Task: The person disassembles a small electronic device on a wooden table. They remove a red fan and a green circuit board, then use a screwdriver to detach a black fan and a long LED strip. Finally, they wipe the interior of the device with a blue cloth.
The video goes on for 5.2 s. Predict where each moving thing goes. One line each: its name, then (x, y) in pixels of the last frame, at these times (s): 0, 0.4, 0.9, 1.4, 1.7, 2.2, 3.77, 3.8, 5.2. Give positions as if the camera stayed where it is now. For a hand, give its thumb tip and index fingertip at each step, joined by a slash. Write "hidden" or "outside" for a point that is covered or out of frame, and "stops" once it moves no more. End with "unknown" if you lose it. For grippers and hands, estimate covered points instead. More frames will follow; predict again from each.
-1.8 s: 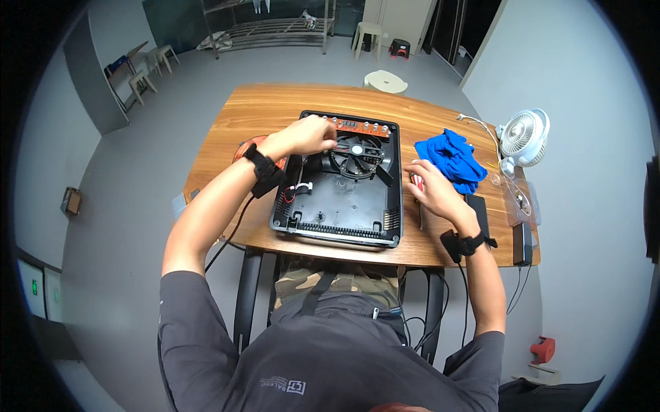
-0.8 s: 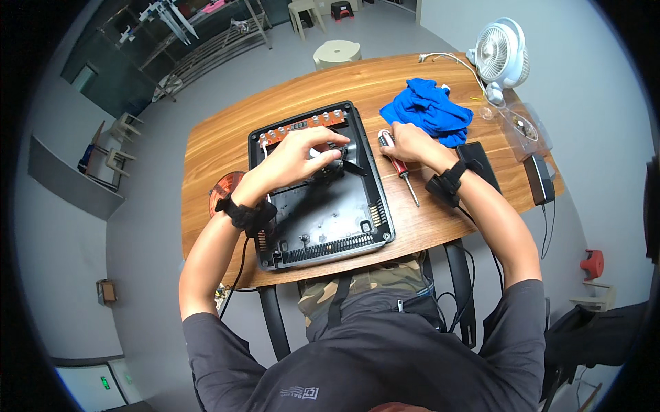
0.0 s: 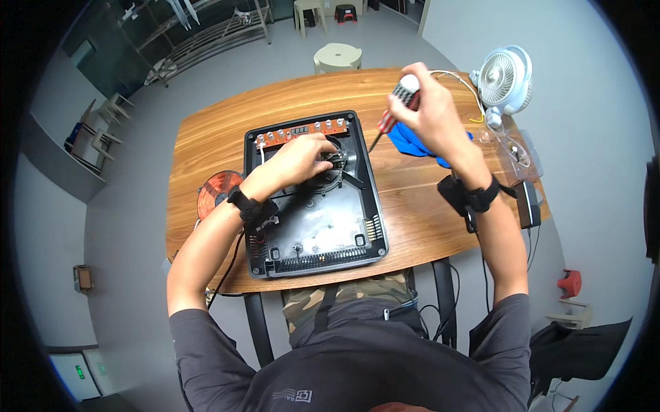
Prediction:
red and white screwdriver: (392, 114) (341, 129) (332, 135) (328, 132) (328, 132) (332, 133) (335, 126) (338, 126) (351, 123)
left hand: (329, 166)/(333, 150) (333, 162)/(337, 148) (332, 163)/(335, 151) (333, 163)/(335, 151) (333, 163)/(335, 151) (333, 162)/(335, 150) (349, 136)/(342, 127) (347, 136)/(342, 128) (345, 129)/(346, 125)
right hand: (388, 101)/(402, 86) (347, 116)/(358, 95) (343, 119)/(352, 96) (340, 116)/(351, 94) (340, 114)/(353, 94) (333, 113)/(353, 97) (331, 116)/(331, 106) (333, 117)/(331, 107) (338, 113)/(348, 90)

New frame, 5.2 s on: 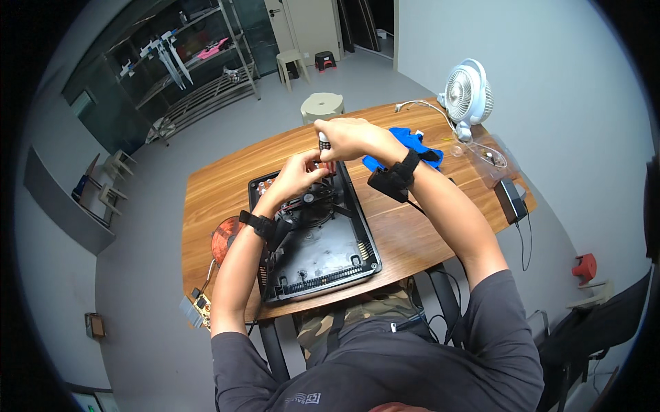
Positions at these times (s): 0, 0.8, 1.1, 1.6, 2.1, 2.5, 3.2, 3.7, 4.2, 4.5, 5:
red and white screwdriver: (327, 162) (321, 161) (321, 162) (321, 160) (321, 160) (326, 163) (330, 158) (334, 156) (340, 157) (333, 158) (320, 156)
left hand: (328, 170)/(329, 166) (333, 173)/(327, 169) (334, 172)/(323, 168) (334, 171)/(322, 163) (331, 174)/(321, 170) (327, 189)/(327, 180) (335, 184)/(333, 178) (337, 186)/(334, 184) (269, 173)/(268, 172) (235, 202)/(234, 202) (236, 206)/(236, 204)
right hand: (319, 156)/(325, 136) (315, 158)/(325, 137) (315, 160)/(323, 136) (311, 158)/(319, 136) (315, 157)/(323, 136) (320, 155)/(324, 127) (328, 150)/(330, 125) (330, 148)/(333, 124) (337, 145)/(339, 124) (330, 150)/(333, 127) (313, 152)/(317, 129)

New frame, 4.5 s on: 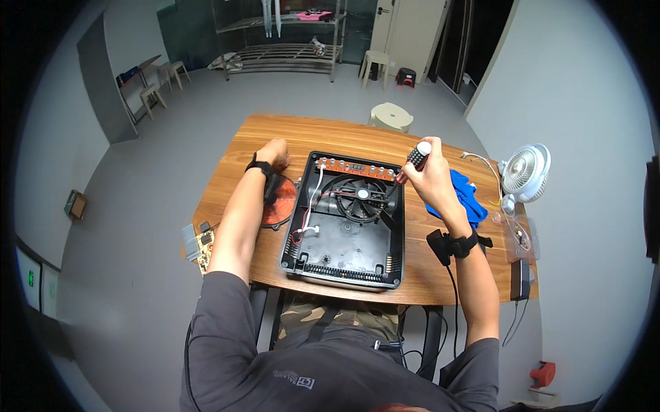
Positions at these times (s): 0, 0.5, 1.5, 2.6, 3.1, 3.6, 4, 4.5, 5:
red and white screwdriver: (406, 171) (396, 164) (343, 162) (340, 155) (328, 158) stops
left hand: (282, 162)/(281, 163) (281, 167)/(281, 165) (339, 176)/(340, 169) (344, 172)/(342, 166) (340, 172)/(335, 165) (341, 169)/(329, 161) (336, 168)/(336, 166) (336, 168)/(334, 162) (343, 168)/(335, 160)
right hand: (408, 163)/(420, 145) (392, 157)/(405, 139) (340, 154)/(346, 133) (333, 146)/(343, 143) (322, 140)/(327, 139) (326, 145)/(331, 140) (324, 151)/(326, 137) (327, 152)/(327, 137) (331, 151)/(330, 134)

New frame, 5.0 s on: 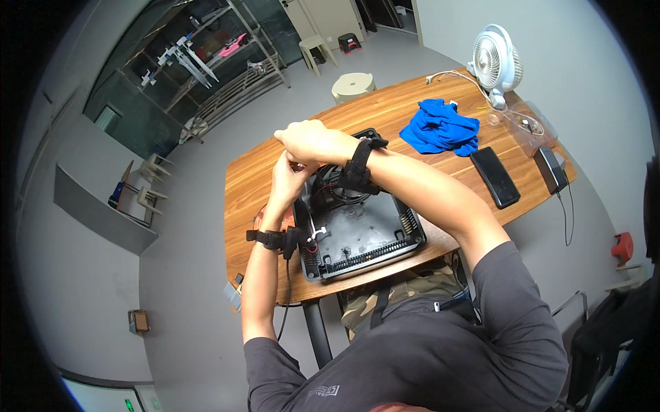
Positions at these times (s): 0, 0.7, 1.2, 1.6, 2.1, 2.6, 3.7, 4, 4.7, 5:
red and white screwdriver: (298, 163) (293, 158) (295, 158) (297, 162) (297, 162) (298, 165) (313, 157) (315, 152) (415, 143) (426, 163)
left hand: (316, 164)/(306, 161) (315, 168)/(310, 164) (312, 167)/(308, 164) (313, 171)/(307, 165) (312, 168)/(303, 163) (312, 171)/(304, 161) (323, 185)/(321, 180) (323, 180)/(316, 178) (274, 192)/(270, 190) (276, 192)/(271, 192)
right hand: (295, 157)/(286, 143) (291, 158)/(288, 139) (291, 159)/(290, 135) (294, 160)/(293, 133) (293, 158)/(294, 134) (294, 163)/(296, 141) (306, 150)/(309, 130) (310, 148)/(313, 125) (400, 127)/(411, 111) (412, 149)/(425, 132)

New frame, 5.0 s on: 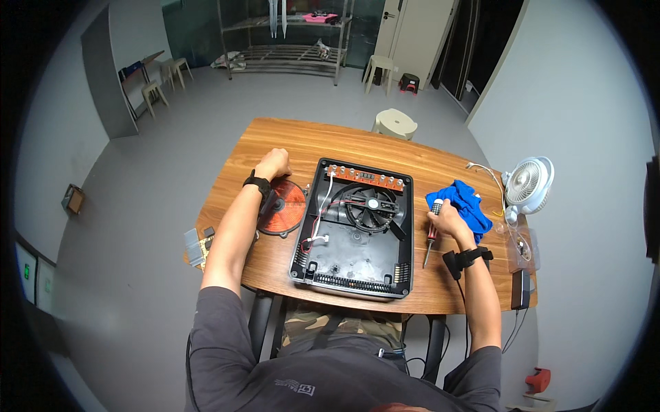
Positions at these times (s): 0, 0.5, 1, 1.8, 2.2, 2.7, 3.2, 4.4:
black cooling fan: (372, 205) (372, 205) (373, 206) (376, 201) (385, 202) (390, 208) (383, 216) (307, 149)
left hand: (287, 172)/(283, 169) (306, 173)/(302, 168) (344, 204)/(346, 193) (351, 202)/(352, 190) (358, 201)/(355, 188) (349, 216)/(350, 200) (321, 237)/(322, 230) (283, 150)/(283, 139)
right hand: (427, 214)/(445, 206) (419, 217)/(436, 211) (400, 211)/(400, 201) (400, 212)/(396, 198) (404, 212)/(406, 199) (404, 216)/(411, 199) (396, 221)/(403, 205) (325, 155)/(332, 137)

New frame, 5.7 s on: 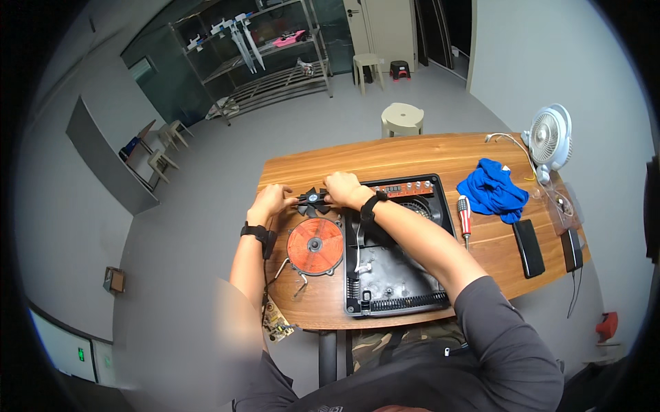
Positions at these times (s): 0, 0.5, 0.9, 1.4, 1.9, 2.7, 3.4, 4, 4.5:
red and white screwdriver: (465, 222) (465, 222) (464, 226) (464, 228) (462, 162) (440, 164) stops
left hand: (296, 202)/(289, 194) (354, 205)/(355, 193) (386, 196)/(388, 183) (394, 195)/(398, 186) stops
right hand: (327, 201)/(332, 192) (407, 179)/(414, 175) (458, 210)/(473, 202) (456, 217)/(465, 200) (459, 155)/(466, 135) (435, 160)/(442, 138) (436, 159)/(444, 137) (435, 155)/(447, 140) (433, 156)/(450, 147)

